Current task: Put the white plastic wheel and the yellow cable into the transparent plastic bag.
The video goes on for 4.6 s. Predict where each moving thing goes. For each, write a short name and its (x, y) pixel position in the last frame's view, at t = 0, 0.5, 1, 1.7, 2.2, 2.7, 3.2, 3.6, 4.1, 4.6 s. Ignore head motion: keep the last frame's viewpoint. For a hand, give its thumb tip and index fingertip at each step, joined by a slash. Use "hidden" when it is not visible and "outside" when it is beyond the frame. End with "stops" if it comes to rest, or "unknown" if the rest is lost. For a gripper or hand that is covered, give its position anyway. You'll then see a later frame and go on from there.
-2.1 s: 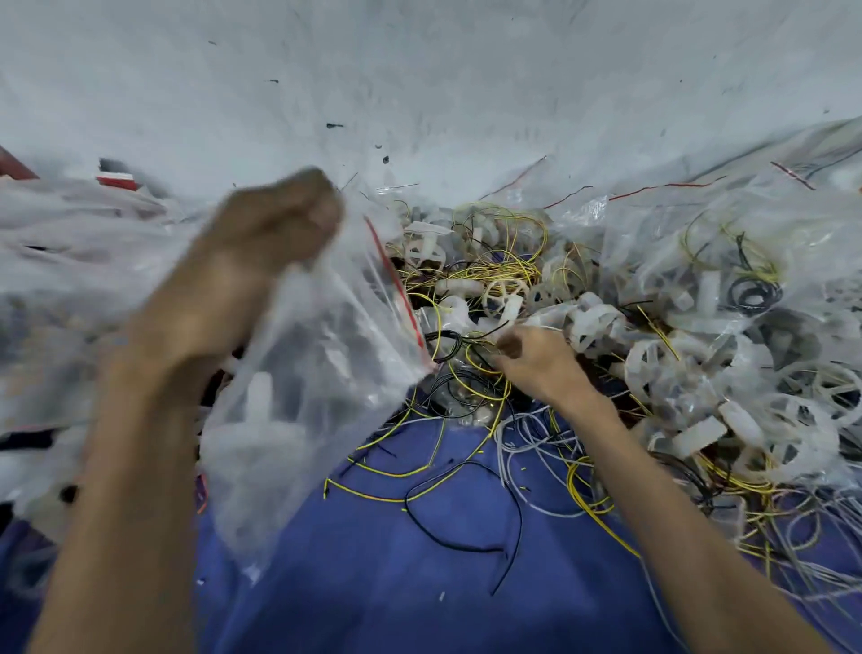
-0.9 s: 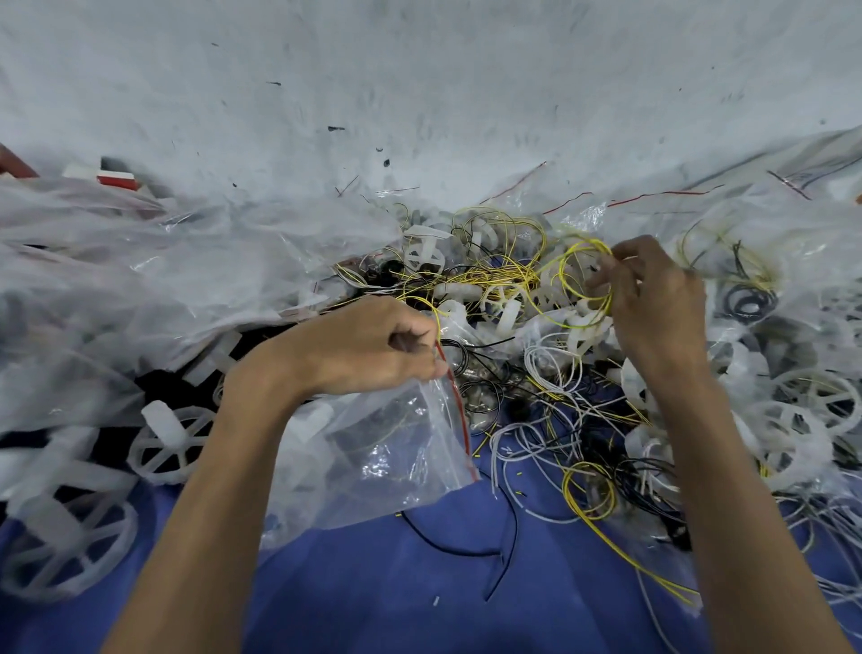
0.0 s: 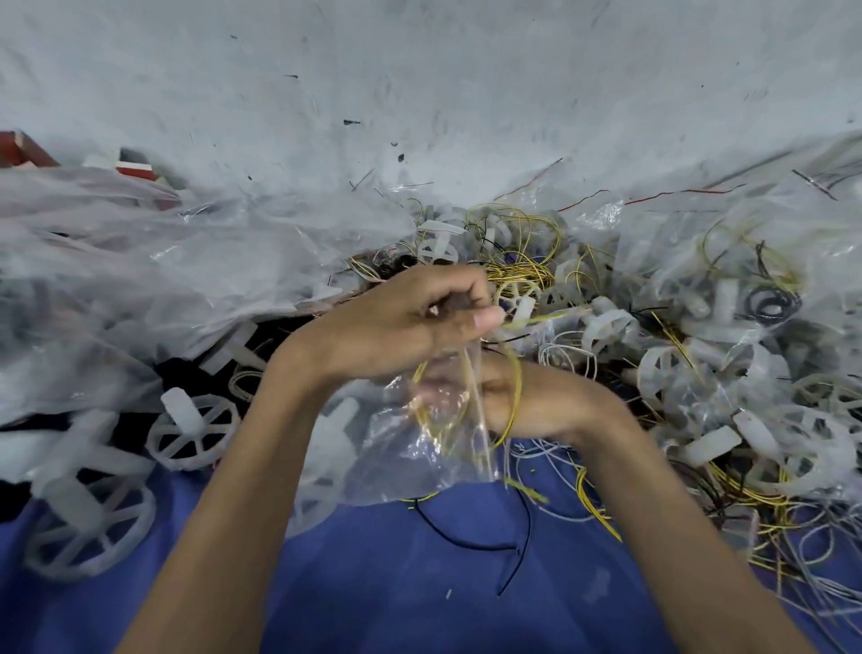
clear zip bag with white plastic wheels: (391, 432) (379, 442) (368, 426) (375, 430) (377, 427) (382, 424) (399, 403) (405, 412) (401, 433) (414, 430)
coiled yellow cable: (467, 398) (332, 448) (341, 434) (345, 435) (345, 435) (344, 432) (367, 427) (382, 423) (356, 464) (381, 447)
coiled black cable: hidden hidden (493, 308) (548, 284) (595, 264) (639, 242) (509, 393) (540, 387) (557, 387) (602, 341)
left hand: (504, 314)/(477, 333) (485, 330)/(449, 349) (415, 364)/(384, 378) (434, 358)/(402, 372) (429, 347)/(394, 360) (436, 330)/(411, 337) (463, 268)/(453, 258) (408, 394)/(386, 394) (343, 430)/(358, 429) (435, 288)/(447, 255)
right hand: (434, 401)/(430, 412) (412, 399)/(400, 384) (486, 304)/(479, 297) (565, 271)/(552, 271) (615, 248)/(601, 244) (636, 237)/(631, 244) (475, 389)/(501, 406) (518, 392)/(512, 392) (532, 392)/(530, 409) (605, 342)/(571, 335)

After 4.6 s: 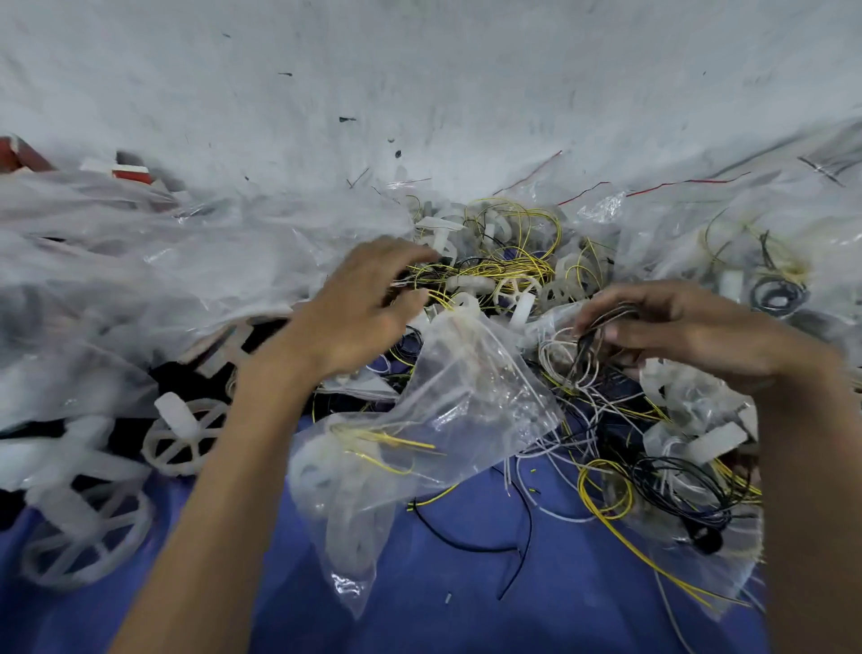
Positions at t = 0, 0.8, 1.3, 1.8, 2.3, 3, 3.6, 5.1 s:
clear zip bag with white plastic wheels: (411, 432) (414, 443) (408, 444) (389, 458) (386, 453) (377, 451) (400, 428) (530, 538)
coiled yellow cable: (377, 449) (363, 455) (357, 459) (341, 477) (331, 490) (331, 466) (359, 453) (498, 592)
coiled black cable: (602, 337) (538, 321) (492, 364) (345, 444) (323, 462) (355, 441) (390, 427) hidden
small round black part: hidden hidden hidden hidden hidden (527, 390) (492, 331) hidden
left hand: (429, 286)/(442, 252) (481, 344)/(489, 354) (475, 336)/(485, 345) (472, 348)/(474, 361) (454, 332)/(450, 346) (441, 327)/(422, 353) (456, 282)/(447, 291) (541, 401)/(577, 387)
right hand: (604, 339)/(570, 331) (551, 299)/(538, 321) (479, 314)/(470, 314) (446, 405)/(461, 432) (450, 391)/(459, 418) (514, 413)/(519, 390) (491, 345)/(469, 340) (564, 377)/(568, 376)

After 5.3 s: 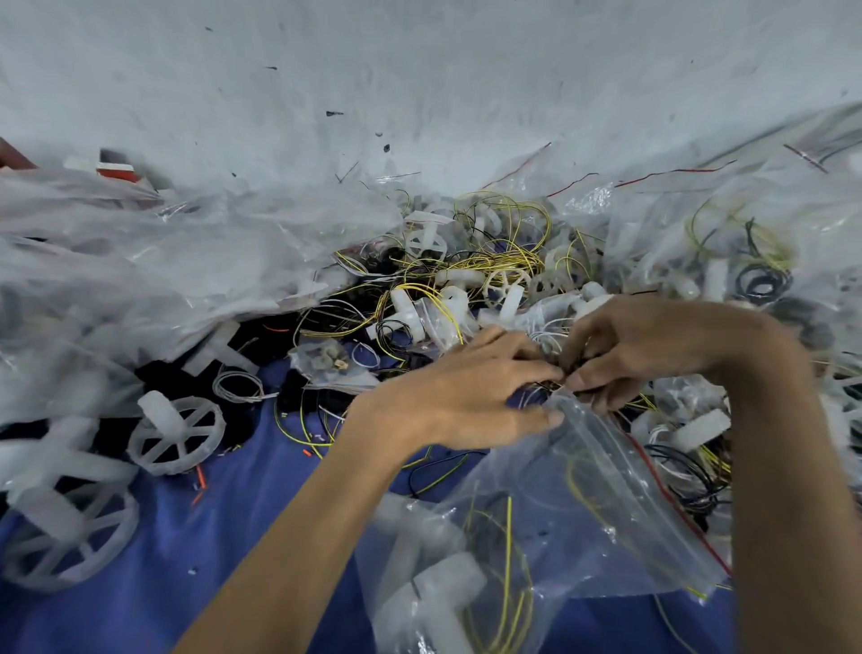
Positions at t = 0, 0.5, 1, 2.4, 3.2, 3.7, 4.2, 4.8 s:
clear zip bag with white plastic wheels: (525, 533) (472, 505) (440, 507) (396, 514) (405, 492) (412, 475) (437, 433) (436, 444)
coiled yellow cable: (505, 580) (483, 565) (457, 556) (419, 512) (429, 505) (445, 502) (433, 496) (453, 478)
coiled black cable: hidden hidden hidden (387, 521) (396, 485) (404, 447) (428, 446) hidden
small round black part: hidden (559, 381) (476, 457) hidden hidden hidden hidden hidden
coiled white cable: (550, 334) (550, 334) hidden (572, 341) (568, 314) (560, 288) (571, 284) (576, 274)
left hand: (557, 411)/(562, 367) (476, 391)/(519, 335) (446, 346)/(436, 356) (351, 378)/(355, 388) (387, 318)/(370, 346) (398, 308)/(379, 332) (411, 298)/(394, 322) (412, 344)/(402, 361)
right hand: (564, 384)/(562, 383) (550, 403)/(540, 394) (491, 384)/(474, 386) (556, 338)/(552, 319) (537, 308)/(544, 292) (557, 274)/(567, 256) (547, 293)/(555, 271) (572, 241)/(583, 235)

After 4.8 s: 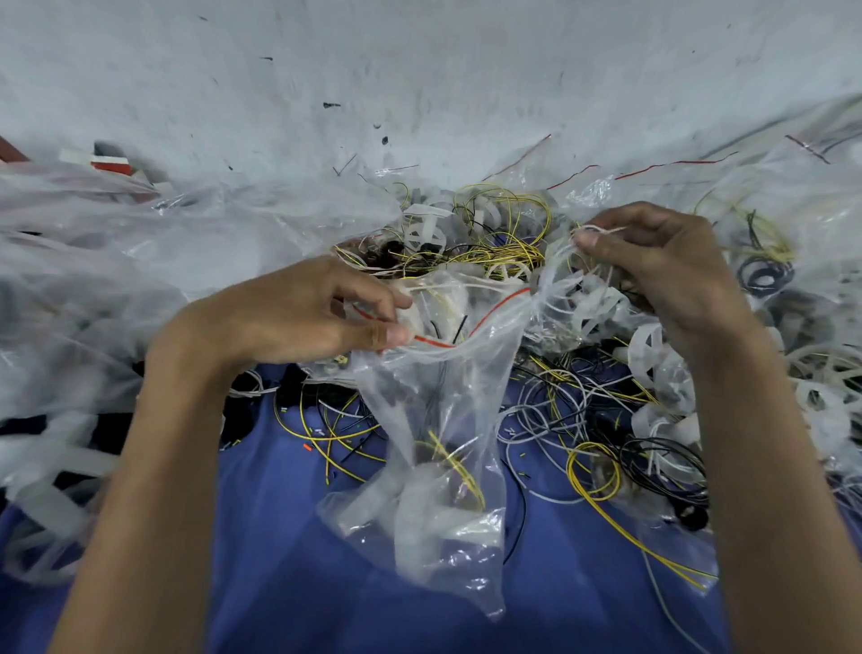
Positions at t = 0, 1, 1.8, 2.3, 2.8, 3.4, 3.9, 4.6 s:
clear zip bag with white plastic wheels: (438, 438) (447, 443) (426, 449) (405, 405) (323, 378) (327, 406) (326, 395) (394, 390)
coiled yellow cable: (455, 472) (460, 472) (431, 505) (417, 467) (265, 416) (291, 415) (291, 420) (410, 422)
coiled white cable: (579, 267) (474, 369) (435, 449) (412, 418) (308, 394) (334, 417) (331, 409) hidden
left hand: (413, 338)/(403, 356) (488, 318)/(444, 338) (477, 287)/(429, 325) (374, 215)/(349, 276) (370, 234)/(379, 277) (395, 299)/(343, 319) (356, 321)/(360, 304) (366, 232)/(342, 269)
right hand: (574, 233)/(585, 228) (471, 330)/(472, 353) (446, 361)/(471, 399) (509, 265)/(503, 268) (544, 286)/(543, 294) (499, 374)/(506, 371) (511, 376)/(469, 343) (454, 406)/(500, 402)

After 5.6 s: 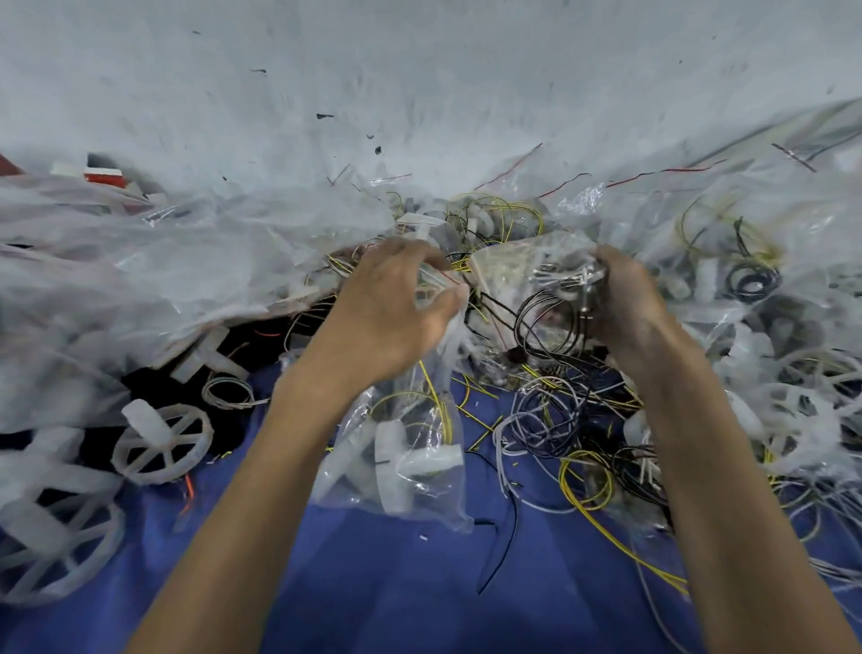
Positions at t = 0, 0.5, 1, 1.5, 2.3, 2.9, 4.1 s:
clear zip bag with white plastic wheels: (404, 411) (419, 408) (419, 408) (419, 408) (419, 408) (410, 403) (428, 443)
coiled yellow cable: (418, 409) (443, 405) (443, 405) (443, 405) (443, 405) (435, 413) (413, 476)
small clear bag of metal parts: (536, 290) (527, 310) (541, 273) (546, 252) (541, 239) (589, 224) (493, 363)
left hand: (465, 285)/(450, 260) (506, 279)/(508, 274) (525, 229)/(487, 221) (521, 291)/(515, 285) (508, 285)/(480, 274) (422, 281)/(427, 303) (491, 318)/(471, 321)
right hand: (578, 250)/(554, 264) (544, 242)/(507, 263) (575, 242)/(562, 281) (524, 290)/(551, 252) (511, 299)/(528, 287) (544, 251)/(536, 269) (482, 402)/(509, 383)

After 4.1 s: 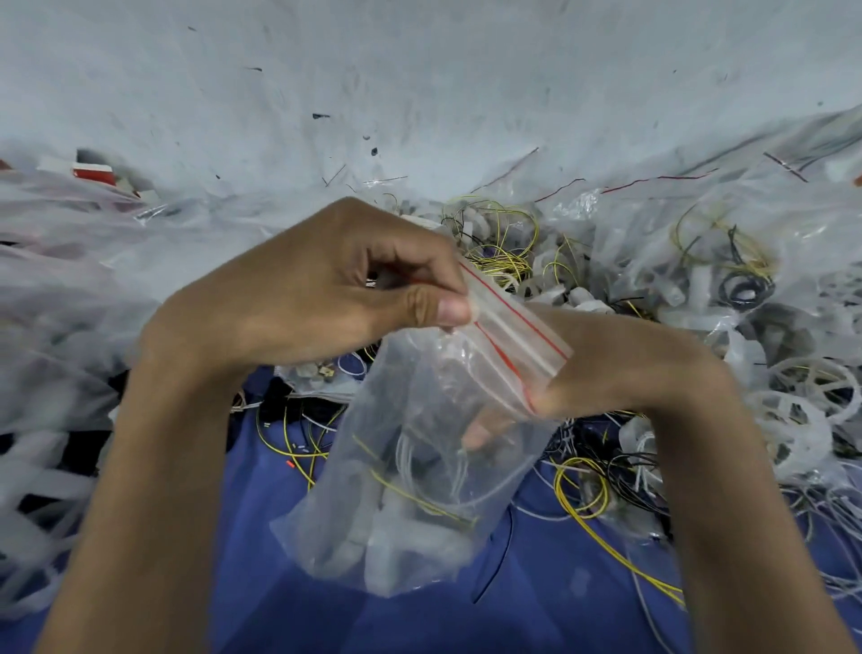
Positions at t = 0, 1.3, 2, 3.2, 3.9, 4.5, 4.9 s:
clear zip bag with white plastic wheels: (424, 452) (425, 367) (451, 369) (466, 384) (444, 381) (446, 357) (454, 360)
coiled yellow cable: (415, 496) (436, 419) (443, 397) (444, 411) hidden hidden hidden
small clear bag of metal parts: (492, 371) (435, 313) (460, 322) (487, 342) (457, 382) hidden hidden
left hand: (491, 326)/(470, 329) (369, 204)/(359, 237) (440, 279)/(427, 276) (478, 333)/(455, 302) (480, 330)/(456, 307) (411, 260)/(411, 260) (390, 255)/(373, 241)
right hand: (479, 409)/(507, 391) (491, 241)/(500, 260) (476, 298)/(492, 279) (471, 351)/(474, 341) (458, 313)/(462, 317) (517, 286)/(525, 288) (544, 290)/(545, 275)

